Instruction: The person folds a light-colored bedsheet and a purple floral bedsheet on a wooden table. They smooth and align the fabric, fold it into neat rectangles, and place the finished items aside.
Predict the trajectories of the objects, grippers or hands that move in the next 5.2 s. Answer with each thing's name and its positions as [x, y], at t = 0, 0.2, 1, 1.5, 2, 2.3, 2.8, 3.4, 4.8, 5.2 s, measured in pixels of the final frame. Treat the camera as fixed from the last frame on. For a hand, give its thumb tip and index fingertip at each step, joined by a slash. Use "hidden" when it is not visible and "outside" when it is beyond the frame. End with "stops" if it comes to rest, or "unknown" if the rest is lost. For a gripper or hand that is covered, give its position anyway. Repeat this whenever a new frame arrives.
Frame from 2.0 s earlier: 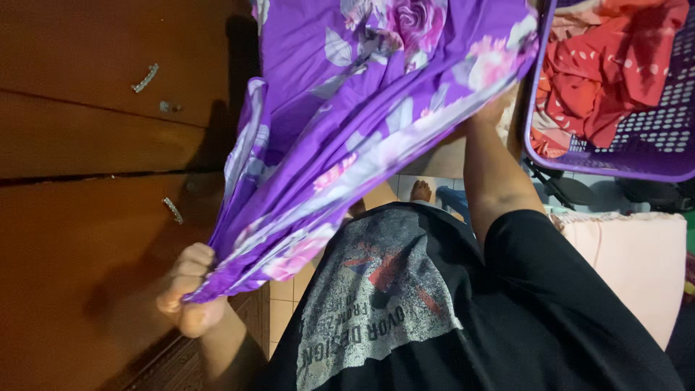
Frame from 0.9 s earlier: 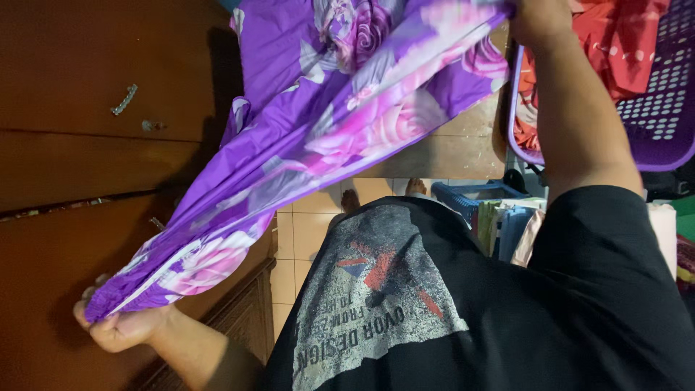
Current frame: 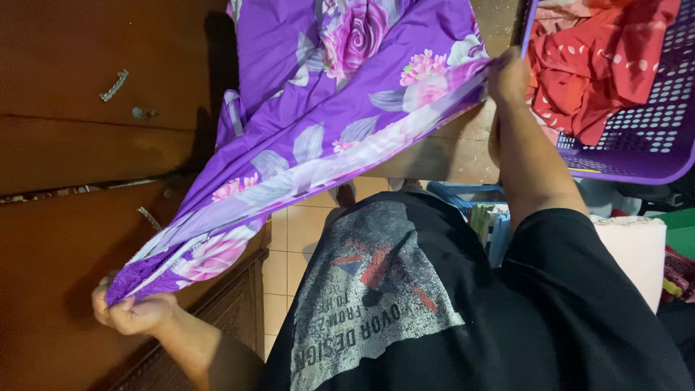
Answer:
purple floral bedsheet: [331, 114] [329, 117] [336, 110] [267, 27] [390, 7] [378, 88] [333, 18] [413, 10] [388, 132] [382, 115]
left hand: [123, 296]/[125, 293] [132, 287]/[128, 282] [169, 232]/[164, 227] unknown
right hand: [497, 63]/[500, 59] [496, 60]/[497, 52] [476, 78]/[481, 80] outside outside [606, 184]/[603, 175] outside outside outside outside

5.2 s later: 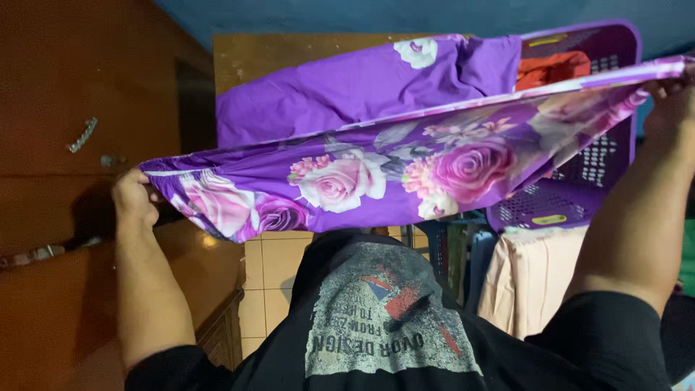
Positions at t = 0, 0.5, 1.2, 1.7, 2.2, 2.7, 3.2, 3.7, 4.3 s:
purple floral bedsheet: [375, 147] [376, 144] [375, 142] [385, 131] [364, 126] [363, 143] [350, 123] [359, 58] [372, 144]
left hand: [146, 173]/[150, 171] [169, 135]/[170, 135] [224, 192]/[237, 209] [179, 164]/[187, 168] [101, 148]/[126, 140] [145, 186]/[174, 178] [83, 109]/[97, 102] [15, 128]/[27, 91] [205, 186]/[183, 196]
right hand: outside/[678, 54] [590, 16]/[598, 5] [500, 172]/[501, 164] [557, 149]/[553, 149] [487, 174]/[489, 173] [499, 179]/[500, 189] [572, 69]/[578, 73] [682, 54]/outside [544, 193]/[554, 198]

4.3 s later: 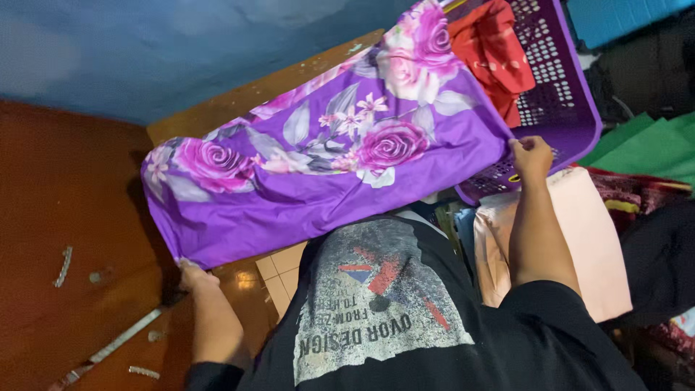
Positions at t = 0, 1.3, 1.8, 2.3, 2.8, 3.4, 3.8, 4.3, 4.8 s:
purple floral bedsheet: [331, 157] [336, 155] [370, 151] [376, 164] [304, 192] [301, 187] [303, 187] [301, 167] [298, 155]
left hand: [194, 253]/[179, 270] [305, 230]/[266, 224] [321, 243]/[288, 217] [320, 227]/[274, 208] [248, 228]/[260, 222] [245, 243]/[243, 242] [258, 229]/[222, 222] [308, 178]/[272, 146] [299, 193]/[261, 172]
right hand: [514, 141]/[525, 142] [486, 119]/[482, 119] [588, 119]/[592, 111] [536, 96]/[538, 78] [334, 248]/[315, 231] [346, 207]/[339, 173] [351, 186]/[351, 154] [343, 182]/[342, 149] [335, 189]/[333, 156]

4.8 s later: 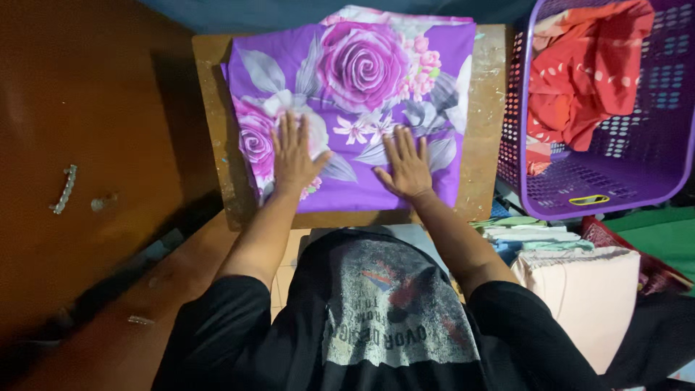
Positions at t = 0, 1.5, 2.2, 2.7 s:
purple floral bedsheet: [350, 112] [459, 53] [397, 88] [380, 99]
left hand: [333, 152]/[302, 113] [396, 92]/[378, 59] [311, 133]/[306, 133] [294, 143]/[290, 132]
right hand: [373, 165]/[386, 129] [550, 40]/[557, 15] [345, 171]/[331, 145] [384, 137]/[404, 102]

